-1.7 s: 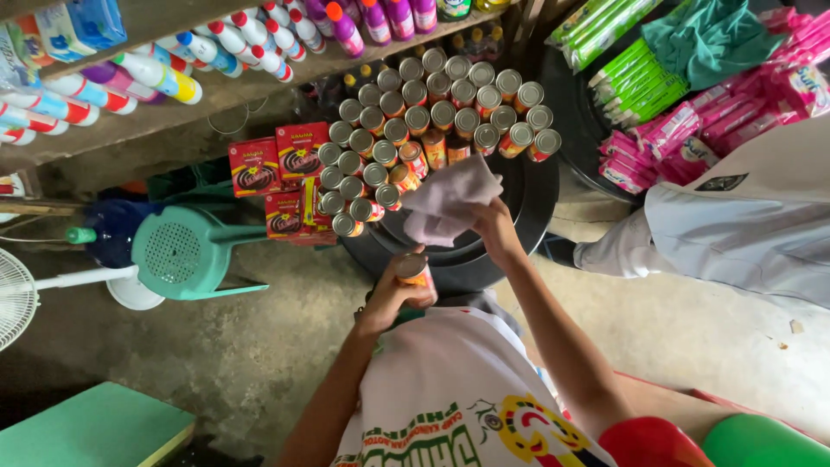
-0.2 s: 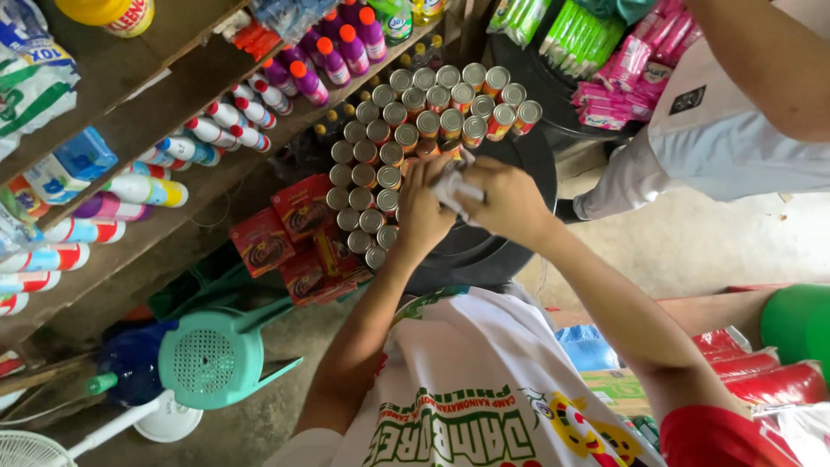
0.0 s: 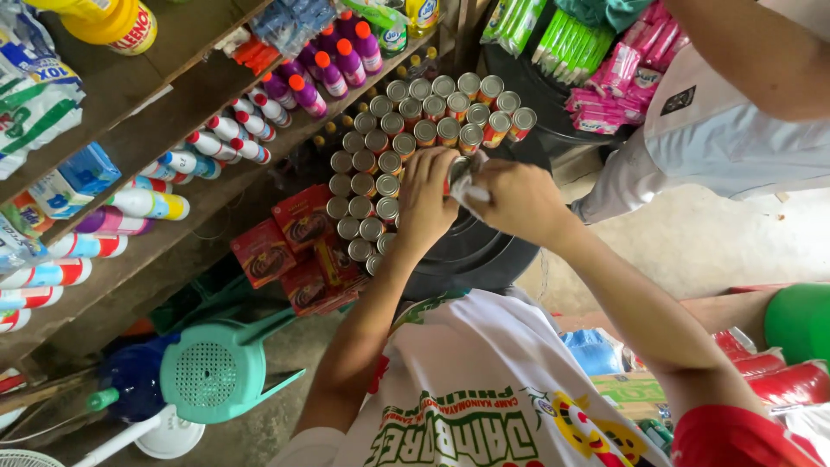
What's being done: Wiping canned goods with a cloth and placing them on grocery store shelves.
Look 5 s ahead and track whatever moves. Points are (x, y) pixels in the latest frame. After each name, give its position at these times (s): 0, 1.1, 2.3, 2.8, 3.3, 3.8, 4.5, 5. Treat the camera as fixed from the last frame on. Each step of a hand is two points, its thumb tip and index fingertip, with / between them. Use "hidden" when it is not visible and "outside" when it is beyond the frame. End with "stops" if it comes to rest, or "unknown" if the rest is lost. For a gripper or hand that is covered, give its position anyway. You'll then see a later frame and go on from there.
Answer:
orange and red Lucky 7 can: (455, 175) (460, 172) (454, 197) (436, 197) (444, 194) (448, 187) (454, 177) (445, 188)
pale lilac wiping cloth: (468, 183) (485, 181) (450, 132) (441, 147) (443, 143) (439, 187) (477, 126) (461, 139)
left hand: (454, 192)/(452, 150) (461, 190)/(457, 148) (430, 169)/(452, 154) (418, 167)/(437, 150) (422, 162)/(439, 146) (443, 185)/(454, 152) (454, 164)/(466, 141) (470, 192)/(457, 146)
right hand: (471, 192)/(475, 177) (462, 179)/(478, 173) (456, 167)/(460, 116) (453, 189)/(447, 150) (453, 180)/(449, 142) (452, 223)/(442, 186) (484, 165)/(484, 128) (467, 182)/(470, 137)

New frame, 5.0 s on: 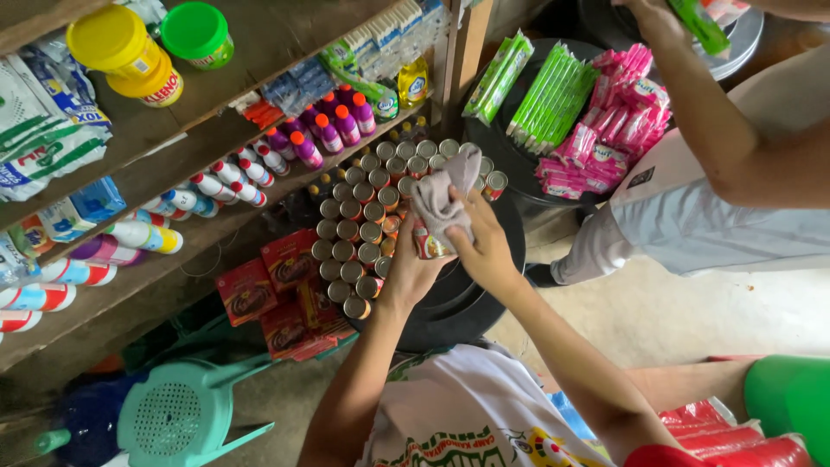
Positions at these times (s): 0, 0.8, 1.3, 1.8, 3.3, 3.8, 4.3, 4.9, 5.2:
orange and red Lucky 7 can: (429, 236) (427, 221) (415, 210) (414, 219) (474, 229) (482, 142) (471, 133) (469, 140) (455, 128)
pale lilac wiping cloth: (445, 195) (455, 222) (456, 224) (449, 249) (492, 278) stops
left hand: (452, 240)/(441, 200) (409, 212)/(437, 198) (396, 212)/(432, 197) (393, 220)/(421, 206) (451, 224)/(479, 216) (482, 170)/(463, 149) (520, 167)/(457, 141) (496, 177)/(459, 152) (483, 171)/(423, 145)
right hand: (449, 232)/(453, 194) (464, 224)/(457, 214) (452, 238)/(460, 220) (445, 251)/(453, 241) (500, 209)/(475, 198) (498, 129)/(470, 116) (476, 113)/(466, 109) (475, 122)/(466, 108) (464, 160)/(447, 113)

